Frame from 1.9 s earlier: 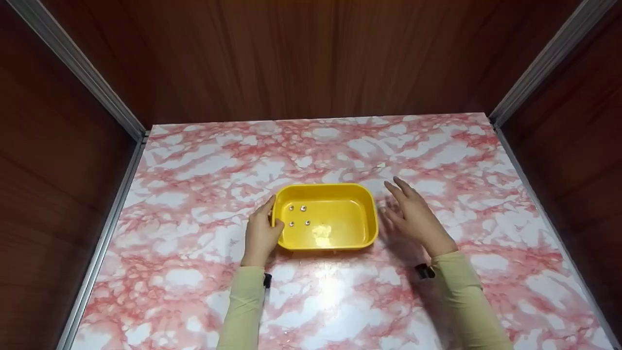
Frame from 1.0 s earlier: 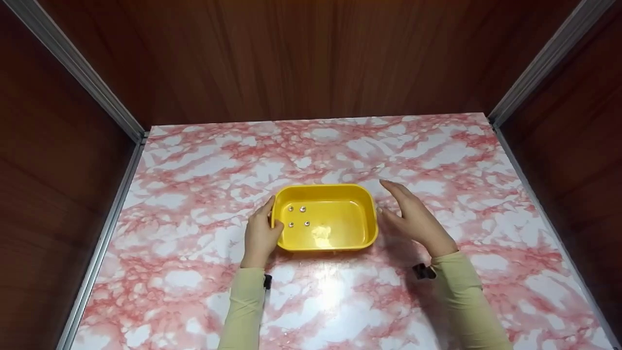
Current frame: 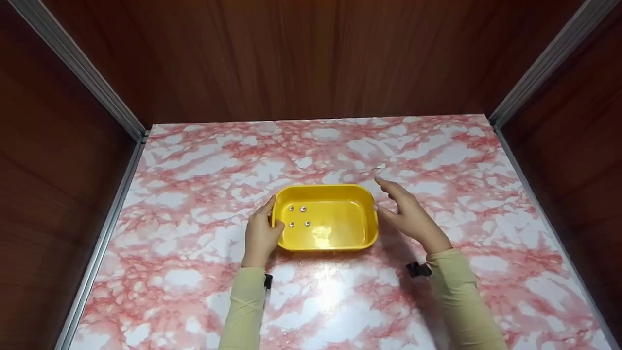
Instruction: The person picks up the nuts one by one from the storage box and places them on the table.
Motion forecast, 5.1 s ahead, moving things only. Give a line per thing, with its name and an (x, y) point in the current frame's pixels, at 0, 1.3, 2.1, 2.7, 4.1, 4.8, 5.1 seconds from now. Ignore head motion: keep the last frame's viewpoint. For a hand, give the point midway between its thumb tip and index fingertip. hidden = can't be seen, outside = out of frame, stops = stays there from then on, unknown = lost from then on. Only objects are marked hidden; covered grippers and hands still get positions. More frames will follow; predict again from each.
right hand: (379, 189) (370, 185) (358, 185) (351, 184) (338, 189) (332, 190) (328, 190)

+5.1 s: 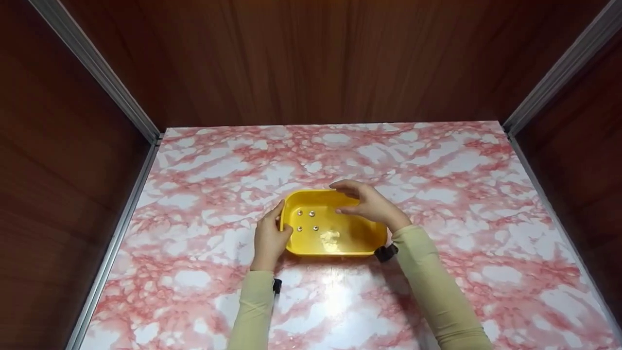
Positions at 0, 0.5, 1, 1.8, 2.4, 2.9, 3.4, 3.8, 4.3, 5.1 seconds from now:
right hand: (337, 195) (335, 194) (333, 194) (325, 197) (324, 200) (320, 207) (319, 209) (319, 211) (319, 212) (319, 216)

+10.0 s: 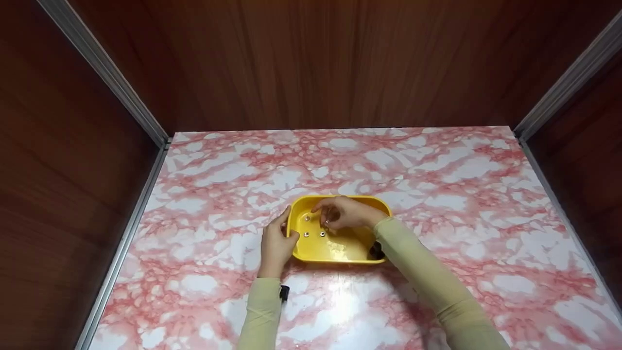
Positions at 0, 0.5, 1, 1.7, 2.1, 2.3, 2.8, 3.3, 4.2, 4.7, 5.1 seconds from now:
silver metal hex nut: (327, 223) (327, 221) (328, 219) (329, 220) (331, 220) (334, 221) (341, 224) (347, 228) (364, 227) (377, 229) (383, 231)
right hand: (326, 217) (326, 216) (326, 214) (327, 215) (330, 216) (333, 216) (339, 218) (345, 221) (363, 221) (376, 222) (381, 224)

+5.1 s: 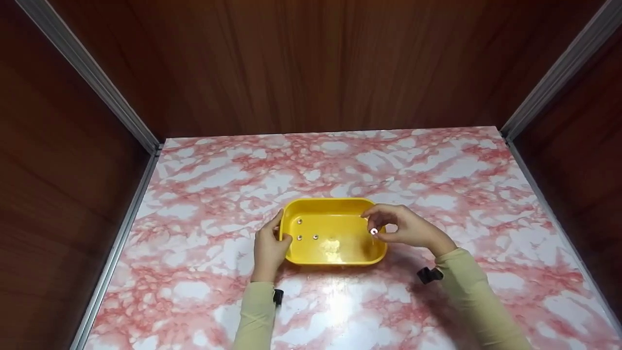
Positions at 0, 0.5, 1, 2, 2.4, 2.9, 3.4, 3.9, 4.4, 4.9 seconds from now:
silver metal hex nut: (374, 231) (378, 234) (385, 237) (398, 247) (399, 251) stops
right hand: (372, 225) (376, 227) (384, 229) (398, 238) (399, 242) (400, 244) stops

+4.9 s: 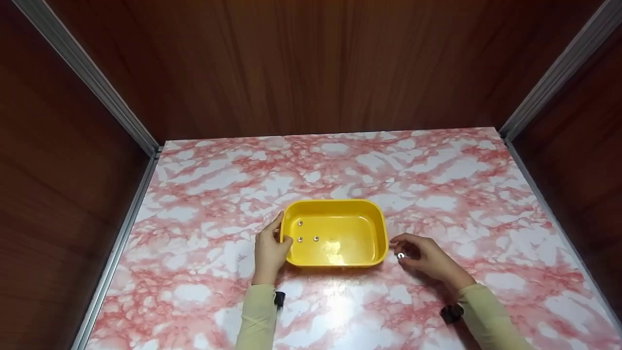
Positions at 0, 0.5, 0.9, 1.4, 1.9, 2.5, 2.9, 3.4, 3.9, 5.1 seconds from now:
right hand: (398, 249) (398, 248) (398, 248) (399, 248) (402, 249) (410, 246) (412, 242) (409, 234) (403, 228) (376, 214)

